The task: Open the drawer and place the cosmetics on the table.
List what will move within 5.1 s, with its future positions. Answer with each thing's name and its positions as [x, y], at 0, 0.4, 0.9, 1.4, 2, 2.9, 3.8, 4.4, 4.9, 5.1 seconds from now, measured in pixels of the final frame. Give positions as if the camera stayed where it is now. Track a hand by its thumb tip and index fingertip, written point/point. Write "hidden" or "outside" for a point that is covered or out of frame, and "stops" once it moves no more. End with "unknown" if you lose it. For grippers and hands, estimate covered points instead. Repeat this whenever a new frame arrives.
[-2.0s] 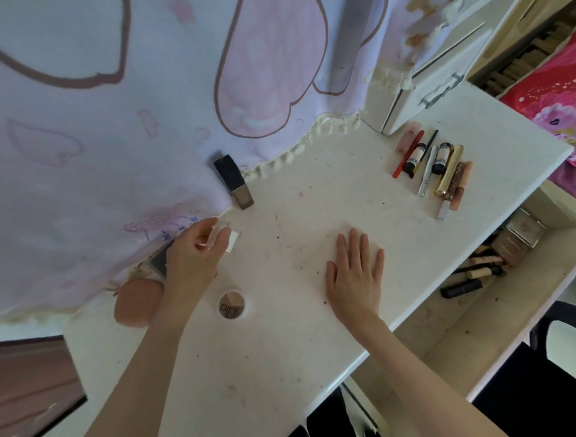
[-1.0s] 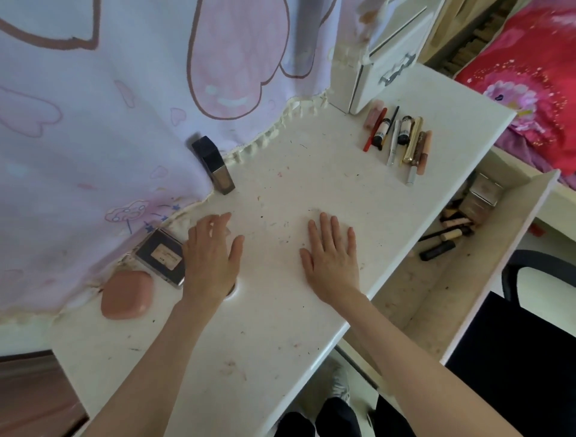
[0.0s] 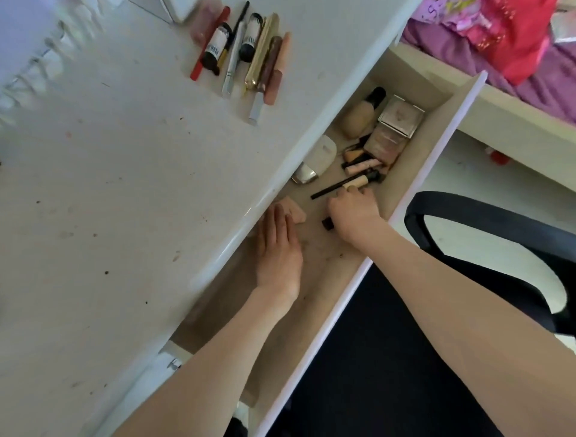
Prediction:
peach cosmetic tube: [290, 212] [292, 227] [300, 235] [172, 170] [104, 122] [75, 118] stops
navy blue lipstick: [329, 223] [326, 206] [342, 185] [297, 122] [290, 73] [283, 83] stops
white oval bottle with silver cap: [315, 159] [315, 159] [315, 159] [315, 159] [315, 159] [315, 159] [315, 159] [323, 163] [319, 170] [320, 171]
thin black makeup brush: [340, 184] [340, 184] [340, 184] [340, 184] [340, 184] [340, 184] [340, 184] [342, 187] [343, 199] [339, 194]
beige concealer with black cap: [360, 181] [360, 181] [360, 181] [360, 181] [360, 181] [360, 181] [360, 181] [348, 197] stops
left hand: [285, 240]/[284, 207] [292, 251]/[302, 217] [294, 262]/[311, 227] [175, 200]/[163, 157] [96, 145]/[90, 113] [118, 157]/[122, 120] [319, 209]/[329, 168] [314, 206]/[324, 169] [314, 216]/[322, 182] [316, 217]/[320, 181]
right hand: [337, 209]/[332, 200] [344, 202]/[336, 195] [337, 174]/[334, 189] [291, 119]/[286, 134] [268, 70]/[301, 72] [259, 170]/[289, 138] [375, 178]/[369, 162] [356, 185]/[350, 169] [359, 182]/[351, 179] [359, 184]/[351, 180]

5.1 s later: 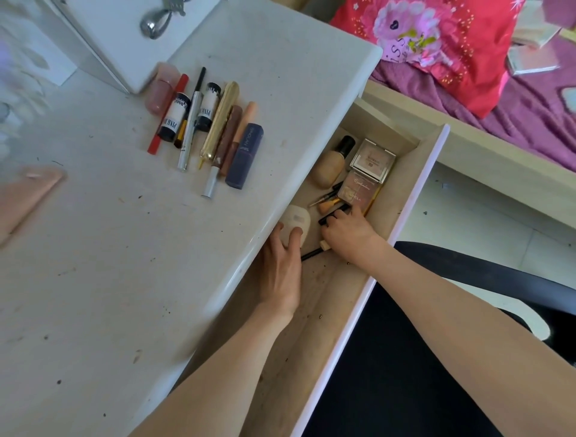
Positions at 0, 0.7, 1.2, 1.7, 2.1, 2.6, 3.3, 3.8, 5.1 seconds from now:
white oval bottle with silver cap: [293, 225] [305, 287] [94, 335] outside outside [21, 313] [5, 308] [27, 224] [35, 193]
thin black makeup brush: [313, 253] [308, 245] [276, 264] [152, 199] [140, 196] [134, 198] stops
beige concealer with black cap: [325, 244] [331, 256] [279, 274] [159, 222] [152, 205] [141, 193] [147, 197] stops
slim pale pink lip gloss: hidden [368, 222] [349, 271] [224, 203] [208, 188] [210, 180] [182, 178] [163, 177] [163, 177]
left hand: [293, 272]/[294, 236] [294, 285]/[287, 254] [41, 326]/[71, 290] outside outside outside outside outside [139, 273]/[132, 218]
right hand: [335, 234]/[327, 228] [345, 257]/[335, 246] [289, 289]/[293, 274] [172, 229]/[181, 218] [157, 211]/[171, 197] [159, 198]/[161, 171] [123, 156]/[150, 149] [99, 243]/[91, 200] [223, 265]/[228, 213]

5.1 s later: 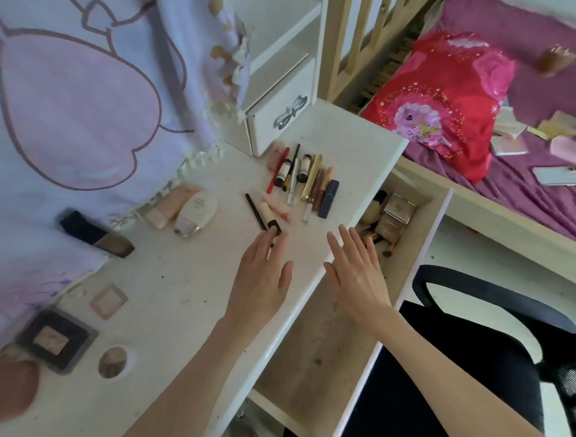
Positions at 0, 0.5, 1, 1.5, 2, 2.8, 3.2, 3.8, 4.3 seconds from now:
clear pink blush compact: [390, 228] [390, 228] [390, 228] [393, 235] [384, 250] [261, 313] [108, 425] outside outside
silver-edged square powder compact: [400, 207] [400, 207] [392, 208] [391, 216] [393, 218] [316, 290] [171, 386] [111, 428] outside
left hand: [290, 258]/[284, 228] [380, 267]/[385, 243] [381, 247]/[382, 219] [386, 239]/[384, 228] [378, 246]/[375, 238] [252, 299]/[249, 296] [89, 413]/[96, 410] outside outside/[23, 422]
right hand: [327, 260]/[330, 231] [408, 236]/[408, 214] [397, 211]/[397, 200] [388, 220]/[397, 205] [398, 217]/[396, 215] [317, 280]/[314, 279] [187, 373]/[186, 364] [135, 400]/[147, 386] [122, 396]/[142, 374]

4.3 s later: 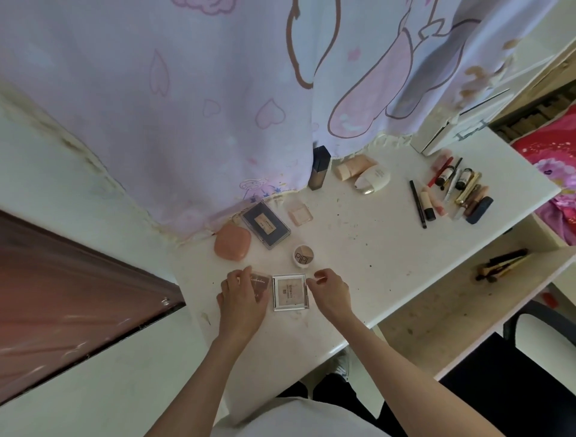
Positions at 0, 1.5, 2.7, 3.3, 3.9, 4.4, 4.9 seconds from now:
silver-edged square powder compact: [290, 292] hidden hidden hidden [269, 291] stops
pair of yellow and black makeup brushes: [500, 262] [495, 267] [476, 267] [511, 262] [423, 195] [412, 188] [415, 183]
bunch of dark and gold makeup brushes: [508, 266] [504, 266] [492, 273] [521, 268] [482, 199] [432, 185] [433, 187]
left hand: [266, 284]/[248, 265] [488, 271]/[487, 263] [459, 283]/[458, 275] [502, 282]/[490, 280] [435, 222]/[423, 228] [415, 207]/[400, 211] [426, 206]/[417, 197]
right hand: [310, 278]/[316, 272] [522, 258]/[514, 259] [508, 269]/[509, 271] [549, 280]/[544, 283] [492, 216]/[488, 224] [448, 199]/[447, 201] [449, 195]/[450, 197]

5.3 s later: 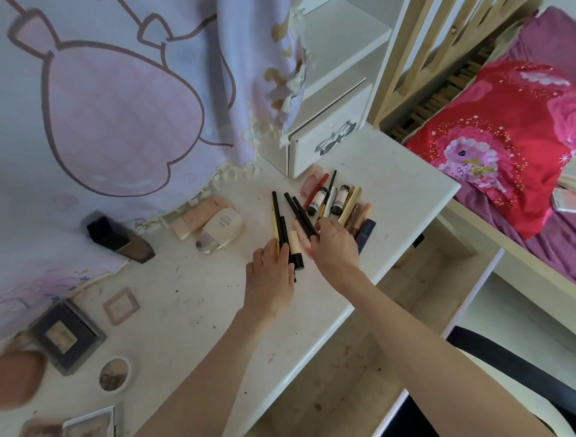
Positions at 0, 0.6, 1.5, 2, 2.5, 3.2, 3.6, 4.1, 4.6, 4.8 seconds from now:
beige foundation bottle with round black cap: [417, 241] [417, 241] [409, 249] [414, 273] [352, 288] [159, 254] [155, 238] [150, 240] stops
wooden drawer with lilac front: [383, 342] [383, 342] [383, 342] [383, 342] [383, 342] [383, 342] [383, 342] [383, 342] [383, 342] [369, 330]
left hand: [290, 260]/[283, 238] [341, 280]/[338, 245] [354, 349]/[380, 317] [365, 348]/[377, 320] [300, 337]/[306, 305] [139, 371]/[128, 333] [136, 369]/[132, 332] [156, 386]/[158, 342] outside/[326, 436] outside
right hand: [315, 230]/[318, 225] [368, 254]/[371, 235] [401, 275]/[399, 253] [406, 286]/[416, 279] [342, 290]/[355, 277] [149, 260]/[161, 257] [154, 248]/[160, 239] [188, 324]/[208, 286] [365, 422]/[389, 381] [377, 406]/[394, 388]

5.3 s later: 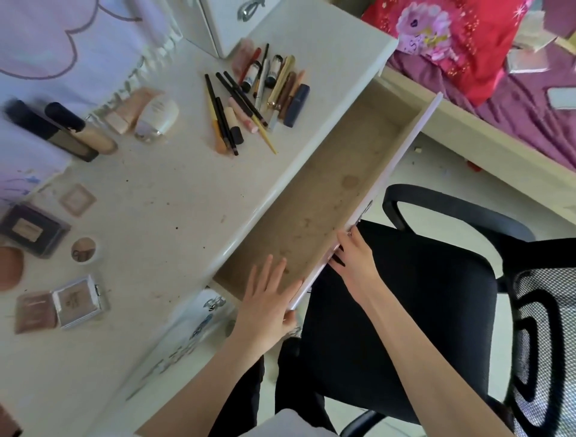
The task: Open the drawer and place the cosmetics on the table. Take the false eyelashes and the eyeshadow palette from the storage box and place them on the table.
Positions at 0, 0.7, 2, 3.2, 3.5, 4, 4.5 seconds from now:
wooden drawer with lilac front: [328, 194] [328, 174] [298, 186] hidden hidden hidden hidden
left hand: [286, 321]/[295, 286] [255, 292]/[241, 244] [226, 246]/[218, 209] unknown
right hand: [334, 233]/[331, 230] [311, 220]/[310, 208] [257, 191]/[267, 166] unknown

